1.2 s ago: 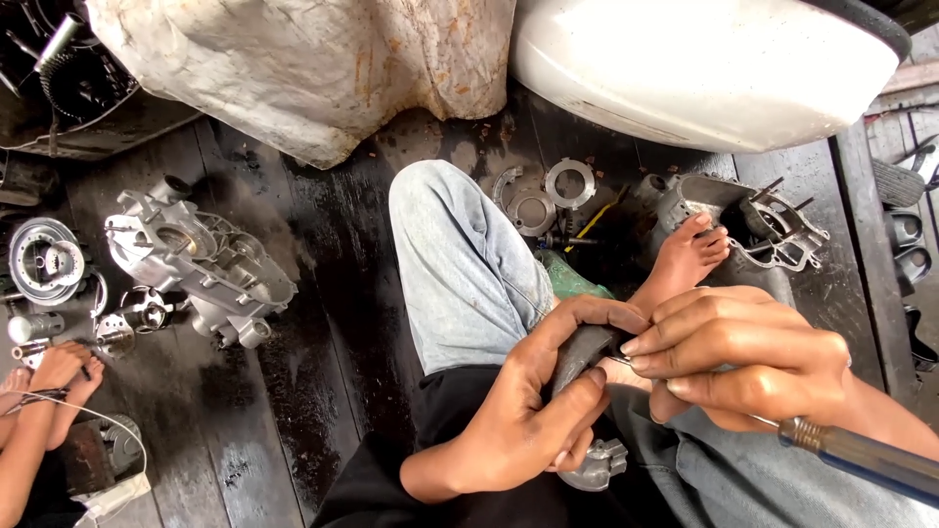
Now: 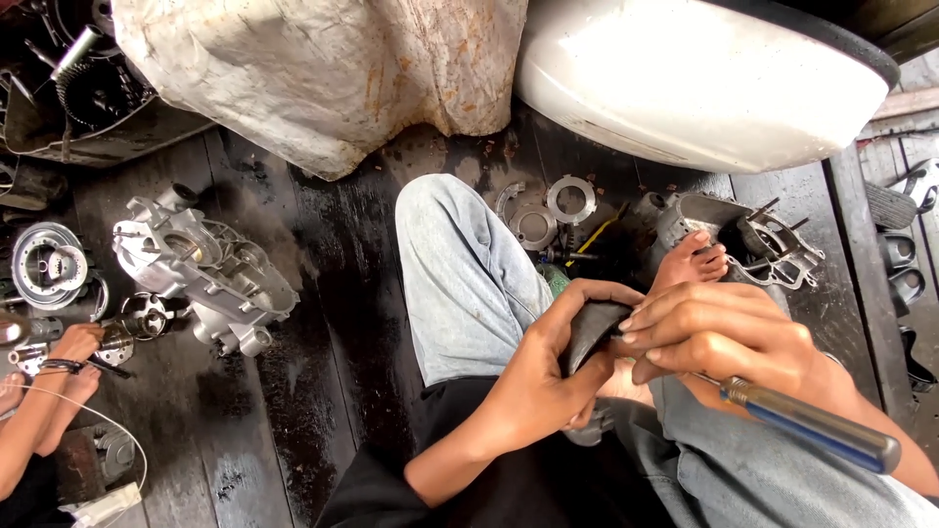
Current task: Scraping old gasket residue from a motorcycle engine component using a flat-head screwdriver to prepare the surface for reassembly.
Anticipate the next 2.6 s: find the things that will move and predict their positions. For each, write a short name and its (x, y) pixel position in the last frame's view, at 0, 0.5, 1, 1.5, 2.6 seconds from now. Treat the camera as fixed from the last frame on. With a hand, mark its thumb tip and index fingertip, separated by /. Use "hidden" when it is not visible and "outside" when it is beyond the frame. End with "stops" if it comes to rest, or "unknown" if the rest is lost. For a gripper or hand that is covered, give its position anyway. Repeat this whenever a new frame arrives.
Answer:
flat-head screwdriver with blue handle: (756, 399) (734, 406) (766, 400) (885, 387) (625, 382)
dark gray metal engine component: (590, 337) (590, 316) (585, 321) (563, 314) (586, 310)
left hand: (596, 369)/(630, 304) (595, 335)/(621, 278) (590, 321)/(616, 273) (566, 318)/(584, 262) (469, 428)/(433, 350)
right hand: (645, 381)/(664, 366) (619, 344)/(653, 348) (627, 359)/(659, 349) (734, 318)/(740, 313) (597, 371)/(588, 332)

